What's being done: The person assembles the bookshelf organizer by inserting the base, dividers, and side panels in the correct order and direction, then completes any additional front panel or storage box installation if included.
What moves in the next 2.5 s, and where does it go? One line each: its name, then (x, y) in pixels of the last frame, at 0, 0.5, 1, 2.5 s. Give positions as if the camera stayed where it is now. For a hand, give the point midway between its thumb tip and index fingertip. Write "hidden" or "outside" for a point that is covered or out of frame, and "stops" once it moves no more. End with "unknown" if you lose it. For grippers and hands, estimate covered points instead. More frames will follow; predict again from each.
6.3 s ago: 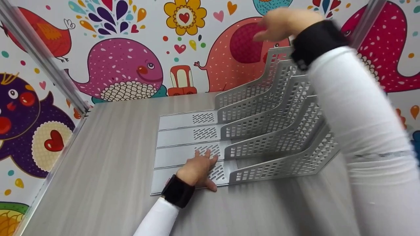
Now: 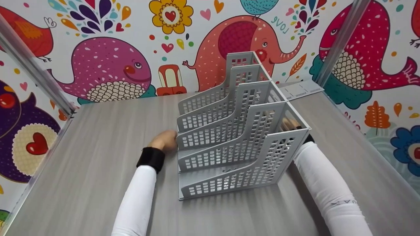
left hand: (176, 146) (173, 159) (175, 196) (176, 196)

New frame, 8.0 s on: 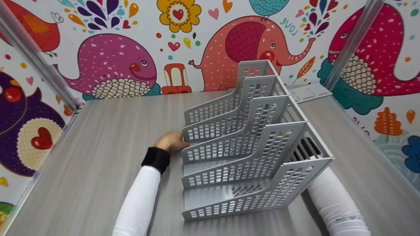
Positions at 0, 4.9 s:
left hand: (186, 148) (174, 224)

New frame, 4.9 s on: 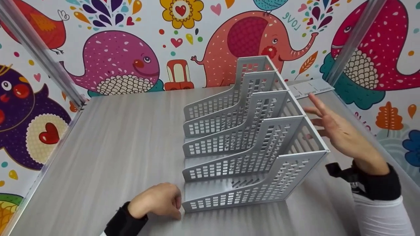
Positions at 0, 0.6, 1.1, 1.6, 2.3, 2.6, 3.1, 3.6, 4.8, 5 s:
gray perforated file organizer with dividers: (253, 139) (262, 136) (250, 135) (238, 133) (233, 131) (231, 131) (230, 131) (229, 131) (229, 130) (233, 130)
large gray ribbed back panel: (220, 159) (219, 155) (191, 154) (183, 138) (187, 121) (188, 121) (188, 120) (187, 120) (186, 118) (190, 118)
left hand: (178, 215) (188, 181) (172, 154) (173, 146) (208, 169) (203, 165) (183, 144) (181, 62) (182, 73) (189, 108)
right hand: (307, 111) (315, 120) (324, 129) (300, 138) (280, 158) (277, 164) (275, 167) (277, 165) (281, 140) (276, 120)

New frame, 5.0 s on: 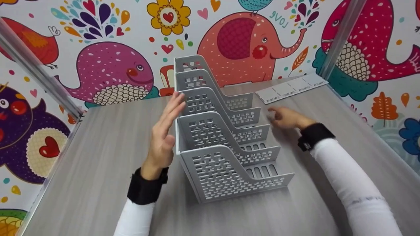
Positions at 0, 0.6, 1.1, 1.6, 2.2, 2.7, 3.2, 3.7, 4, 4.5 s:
gray perforated file organizer with dividers: (223, 132) (223, 132) (221, 132) (221, 132) (221, 132) (218, 128) (216, 120) stops
large gray ribbed back panel: (180, 123) (180, 123) (179, 124) (179, 125) (179, 125) (176, 120) (176, 111) stops
narrow gray front panel: (291, 88) (292, 93) (295, 103) (296, 108) (277, 112) (270, 113) (261, 111) (246, 112) (244, 111) (248, 111)
left hand: (177, 113) (180, 132) (192, 136) (192, 135) (192, 135) (189, 131) (186, 122) (188, 121) (191, 124) (191, 124)
right hand: (270, 118) (268, 110) (277, 120) (282, 130) (287, 119) (280, 122) (278, 118) stops

